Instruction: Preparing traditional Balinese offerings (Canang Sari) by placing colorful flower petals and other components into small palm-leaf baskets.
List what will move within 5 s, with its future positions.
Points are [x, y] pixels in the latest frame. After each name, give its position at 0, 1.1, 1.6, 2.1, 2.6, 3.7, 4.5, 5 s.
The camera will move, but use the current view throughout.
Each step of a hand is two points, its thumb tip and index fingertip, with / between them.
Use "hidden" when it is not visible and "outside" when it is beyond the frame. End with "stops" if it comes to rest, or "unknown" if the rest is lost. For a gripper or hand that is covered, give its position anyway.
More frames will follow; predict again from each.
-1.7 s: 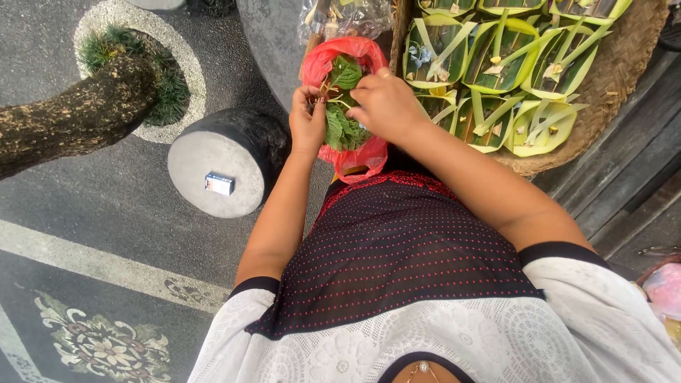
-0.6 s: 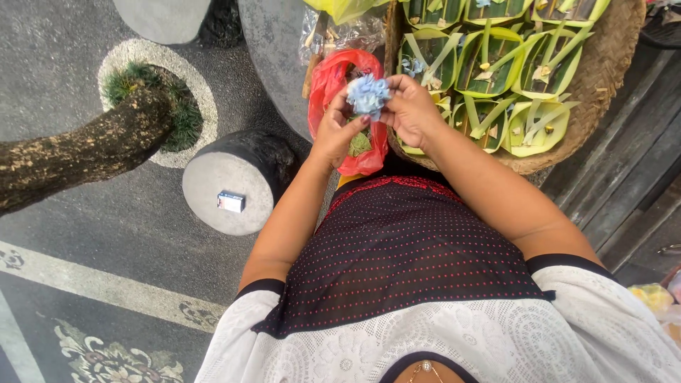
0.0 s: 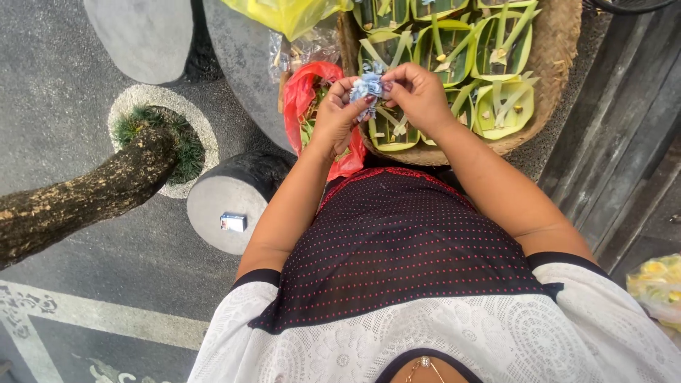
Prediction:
blue hydrangea cluster: [367, 88] [368, 96] [406, 87] [397, 94] [407, 88] [375, 99] [397, 93] [393, 103]
small blue petal tuft: hidden [421, 37] [438, 32] stops
small blue petal tuft: hidden hidden hidden hidden hidden hidden [459, 82] [443, 99]
left hand: [368, 99]/[362, 81] [367, 98]/[366, 80] [405, 94]/[403, 81] [390, 96]/[389, 85] [398, 98]/[398, 84] [361, 103]/[361, 86] [390, 88]/[387, 81] [381, 99]/[380, 91]
right hand: [386, 89]/[382, 83] [422, 35]/[432, 30] [418, 83]/[414, 74] [499, 38]/[492, 31] [430, 86]/[423, 57] [394, 100]/[386, 78] [457, 81]/[457, 76] [444, 97]/[445, 94]

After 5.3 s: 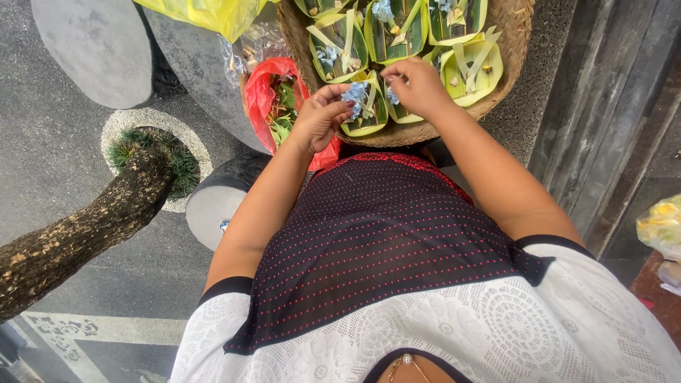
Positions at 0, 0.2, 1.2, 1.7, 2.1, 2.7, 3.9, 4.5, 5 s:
red plastic bag with leaves: [278, 104] [278, 104] [278, 104] [278, 104] [278, 104] [278, 104] [278, 104] [278, 104] [287, 136]
blue hydrangea cluster: [355, 97] [367, 89] [380, 91] [362, 91] [360, 87] [383, 50] hidden hidden hidden
small blue petal tuft: [443, 3] [443, 3] [443, 3] [443, 3] [443, 3] [430, 8] [416, 13] stops
small blue petal tuft: hidden hidden [408, 77] [452, 61] [446, 75] stops
left hand: [349, 100]/[349, 85] [362, 99]/[361, 80] [369, 95]/[367, 88] [360, 94]/[357, 87] [357, 90]/[355, 81] [381, 54]/[377, 44] [385, 83]/[385, 84] [261, 140]/[258, 137] [271, 144]/[257, 127]
right hand: [387, 81]/[382, 72] [375, 93]/[365, 73] [396, 77]/[394, 72] [453, 64]/[449, 57] [459, 42]/[461, 39] [438, 12]/[439, 2] [433, 45]/[434, 36] [322, 82]/[312, 83] [309, 71]/[309, 64]

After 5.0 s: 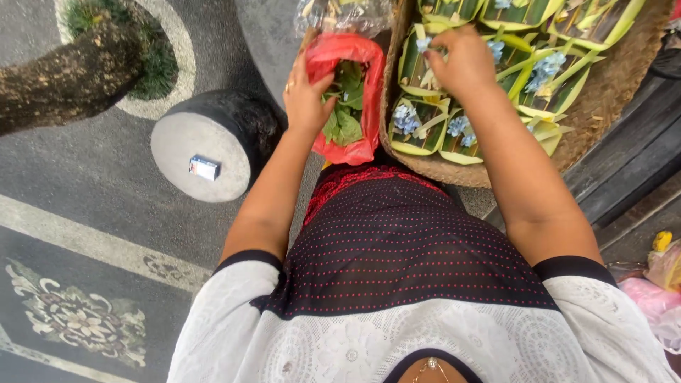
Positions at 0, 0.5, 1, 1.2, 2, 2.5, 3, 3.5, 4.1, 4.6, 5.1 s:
red plastic bag with leaves: [344, 98] [353, 94] [352, 78] [352, 77] [360, 76] [367, 74] [371, 72] [357, 75] [358, 73] [343, 85] [335, 91]
small blue petal tuft: hidden hidden hidden hidden [320, 49] [331, 56] [337, 82] [457, 31] [445, 32] [441, 39] [441, 39]
left hand: [328, 99]/[326, 74] [308, 84]/[309, 67] [303, 76]/[302, 53] [304, 77]/[301, 54] [319, 71]/[311, 62] [331, 70]/[322, 59] [342, 84]/[333, 75] [338, 84]/[325, 66] [329, 124]/[308, 102] [330, 113]/[332, 116] [321, 142]/[290, 88]
right hand: [428, 53]/[431, 47] [378, 69]/[373, 63] [377, 65]/[373, 65] [379, 72]/[378, 71] [324, 51]/[325, 40] [330, 59]/[326, 49] [340, 79]/[332, 70] [457, 36]/[462, 27] [444, 31]/[443, 16] [352, 96]/[343, 78] [340, 116]/[322, 98]

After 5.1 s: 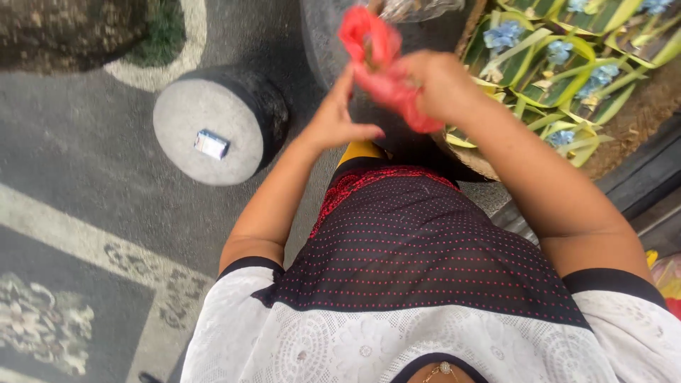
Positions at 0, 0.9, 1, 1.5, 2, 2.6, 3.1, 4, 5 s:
red plastic bag with leaves: [385, 72] [452, 116] [461, 118] [557, 68] [604, 23] stops
left hand: [374, 121]/[351, 58] [525, 136]/[552, 96] [539, 147]/[576, 99] [527, 115]/[535, 61] [396, 18]/outside outside [359, 2]/outside outside [547, 149]/[553, 146]
right hand: [405, 94]/[391, 72] [543, 144]/[566, 118] [553, 144]/[569, 125] outside [536, 108]/[562, 92] [498, 133]/[525, 115] [500, 157]/[512, 151] [502, 137]/[517, 132] [504, 194]/[509, 191]

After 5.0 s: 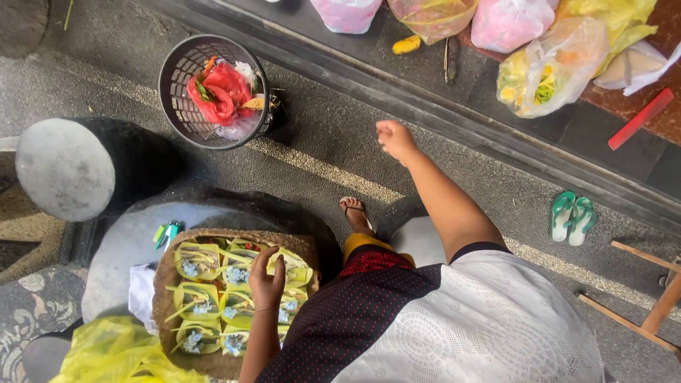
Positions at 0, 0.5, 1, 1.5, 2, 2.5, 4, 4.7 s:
white plastic bag of red petals: [346, 13] [344, 2] [340, 11] [336, 21] [313, 35] [291, 74] outside [294, 348]
left hand: [280, 257]/[277, 249] [275, 254]/[273, 244] [261, 286]/[257, 276] [271, 280]/[267, 270] [268, 276]/[265, 267] [273, 271]/[267, 261] [294, 375]/[293, 372] outside/[299, 382]
right hand: [378, 135]/[375, 125] [355, 10]/outside unknown

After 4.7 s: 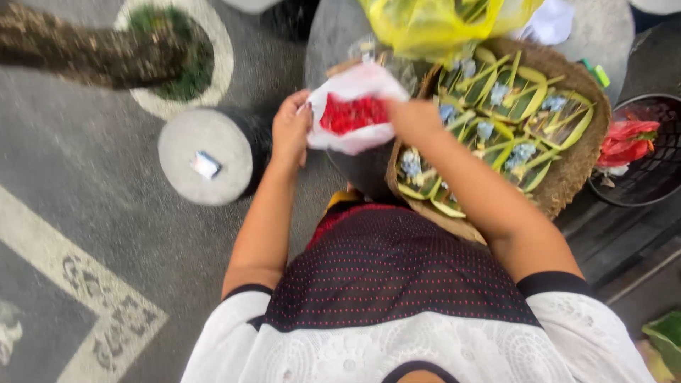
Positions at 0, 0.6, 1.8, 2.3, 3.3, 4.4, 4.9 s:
white plastic bag of red petals: [354, 110] [386, 95] [398, 89] stops
pinch of red petals: hidden hidden [403, 88] [492, 77] [488, 72] stops
pinch of red petals: hidden hidden hidden hidden [383, 76] [529, 96] [520, 93]
left hand: [311, 109]/[312, 97] [370, 105]/[375, 79] [392, 96]/[393, 90] [385, 100]/[394, 89] [375, 87]/[380, 58] [384, 105]/[390, 79] [390, 104]/[393, 83]
right hand: [394, 120]/[390, 112] [416, 93]/[405, 79] [414, 93]/[411, 84] [498, 81]/[496, 74] [393, 87]/[388, 76] [530, 96]/[529, 87] [537, 90]/[531, 80]

